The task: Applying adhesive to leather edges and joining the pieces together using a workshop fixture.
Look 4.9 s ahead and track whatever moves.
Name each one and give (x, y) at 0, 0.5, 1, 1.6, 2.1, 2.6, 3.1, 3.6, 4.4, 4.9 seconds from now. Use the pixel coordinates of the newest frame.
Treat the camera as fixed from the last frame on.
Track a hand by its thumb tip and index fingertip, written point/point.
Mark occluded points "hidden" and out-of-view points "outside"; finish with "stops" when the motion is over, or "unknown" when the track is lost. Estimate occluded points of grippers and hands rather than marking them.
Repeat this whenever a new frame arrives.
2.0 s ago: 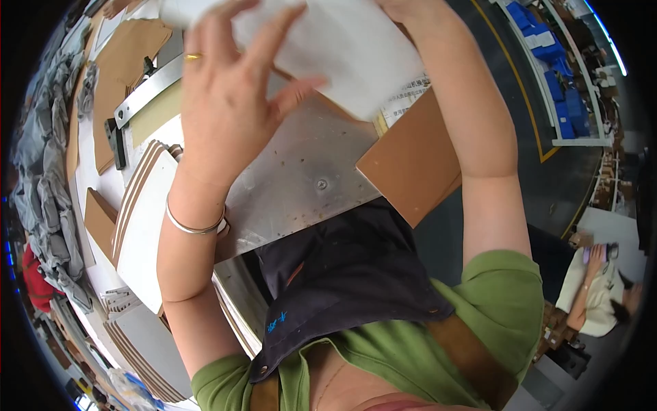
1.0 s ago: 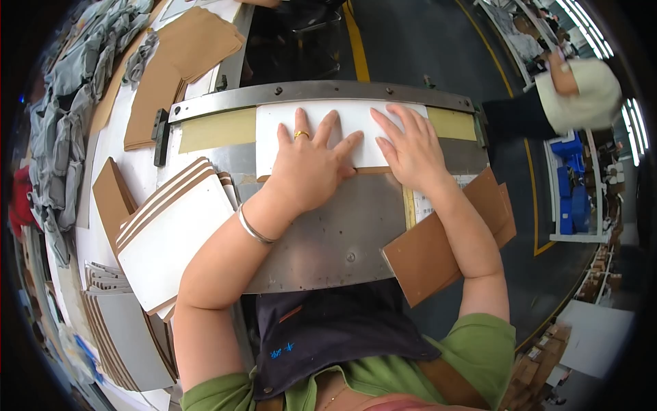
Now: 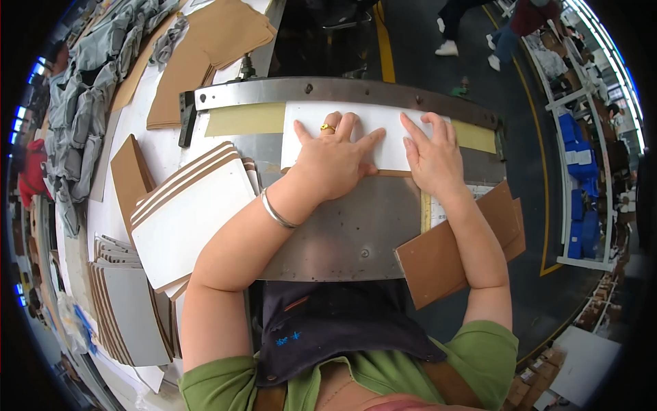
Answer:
brown leather panel with white backing: (368, 139) (379, 150) (460, 199) (429, 196) (420, 239) stops
brown leather panel with white backing: (193, 223) (193, 223) (193, 223) (197, 231) (188, 227) (221, 37) (382, 137) (378, 145) (392, 129) (362, 134)
left hand: (371, 168)/(380, 131) (365, 180)/(382, 145) (228, 264)/(221, 207) (214, 258)/(206, 226) (197, 243)/(192, 226) (189, 129)/(185, 102) (378, 168)/(385, 134) (372, 173)/(383, 137) (385, 187)/(398, 136) (375, 176)/(382, 129)
right hand: (408, 143)/(404, 120) (436, 128)/(452, 109) (523, 275)/(527, 269) (420, 148)/(418, 136) (300, 230)/(292, 215) (281, 287)/(263, 271) (412, 140)/(406, 118) (409, 142)/(407, 122) (428, 159)/(418, 165) (408, 144)/(400, 119)

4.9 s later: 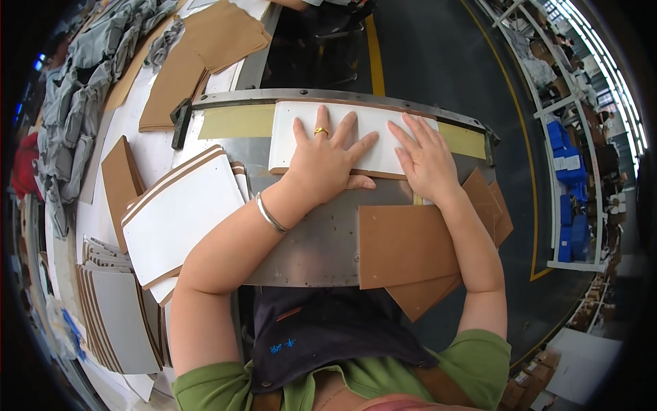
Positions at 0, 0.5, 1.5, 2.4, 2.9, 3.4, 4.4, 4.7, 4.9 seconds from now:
brown leather panel with white backing: (354, 140) (354, 139) (359, 142) (468, 198) (447, 220) (447, 220) (431, 219) (433, 222) (434, 229)
brown leather panel with white backing: (183, 219) (183, 219) (183, 219) (187, 218) (181, 204) (225, 184) (318, 149) stops
left hand: (366, 181)/(374, 135) (373, 187)/(376, 135) (340, 209)/(339, 165) (208, 246)/(193, 213) (179, 236)/(179, 236) (188, 91)/(177, 84) (371, 272)/(386, 253) (374, 267)/(395, 233) (388, 262)/(401, 198)
right hand: (400, 150)/(392, 125) (403, 149)/(394, 126) (371, 152)/(374, 110) (496, 240)/(502, 229) (347, 259)/(342, 255) (350, 256)/(344, 239) (399, 277)/(397, 264) (399, 280)/(396, 269) (403, 293)/(401, 286)

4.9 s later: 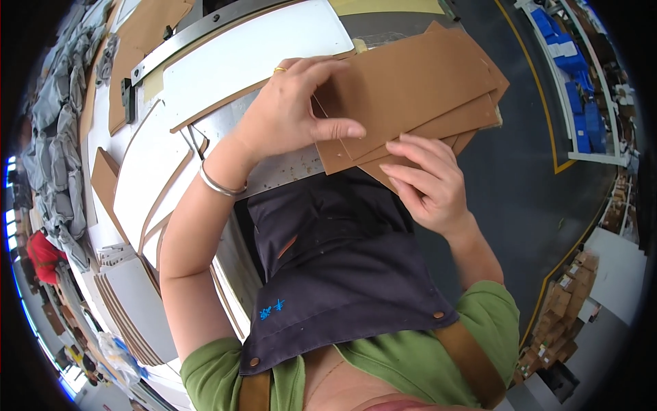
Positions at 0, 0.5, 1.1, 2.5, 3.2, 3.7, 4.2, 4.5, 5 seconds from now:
brown leather panel with white backing: (402, 90) (410, 74) (347, 111) (351, 123) (341, 142) (328, 143) (327, 148) stops
left hand: (357, 141)/(346, 67) (356, 90)/(347, 39) (339, 195)/(312, 149) (275, 111)/(287, 97) (282, 125)/(277, 134) (272, 126)/(278, 125) (274, 129)/(274, 130) stops
right hand: (394, 178)/(386, 167) (414, 167)/(424, 147) (413, 172)/(392, 170) (325, 79)/(301, 66) (277, 101)/(253, 94) (272, 107)/(239, 90) (267, 109)/(235, 102) (269, 106)/(238, 85) (268, 114)/(243, 98)

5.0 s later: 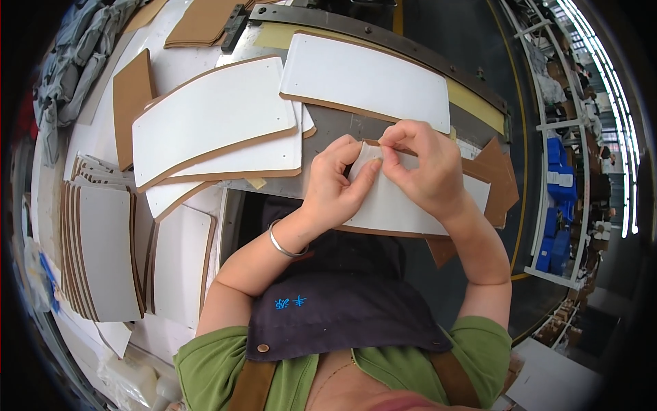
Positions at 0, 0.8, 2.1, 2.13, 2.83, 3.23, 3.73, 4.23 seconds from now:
brown leather panel with white backing: (402, 199) (403, 200) (408, 203) (408, 203) (415, 205) (411, 207) (407, 209) (406, 210)
left hand: (375, 163)/(373, 160) (374, 165)/(365, 168) (376, 170)/(368, 170) (375, 170)/(368, 170) (373, 167)/(370, 153) (363, 164)/(371, 159) (355, 168)/(364, 168) (358, 174)/(363, 172)
right hand: (386, 147)/(389, 126) (389, 150)/(380, 123) (389, 152)/(399, 130) (389, 152)/(398, 129) (388, 153)/(394, 133) (383, 157)/(390, 136) (376, 158)/(381, 140) (375, 159)/(383, 137)

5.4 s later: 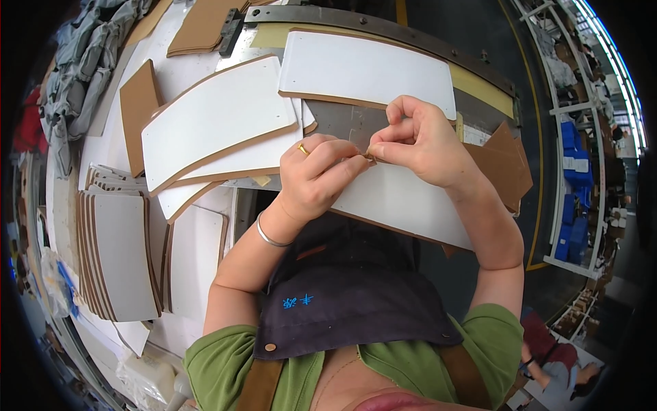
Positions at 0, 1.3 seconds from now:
right hand: (373, 149)/(394, 127) (377, 146)/(375, 139)

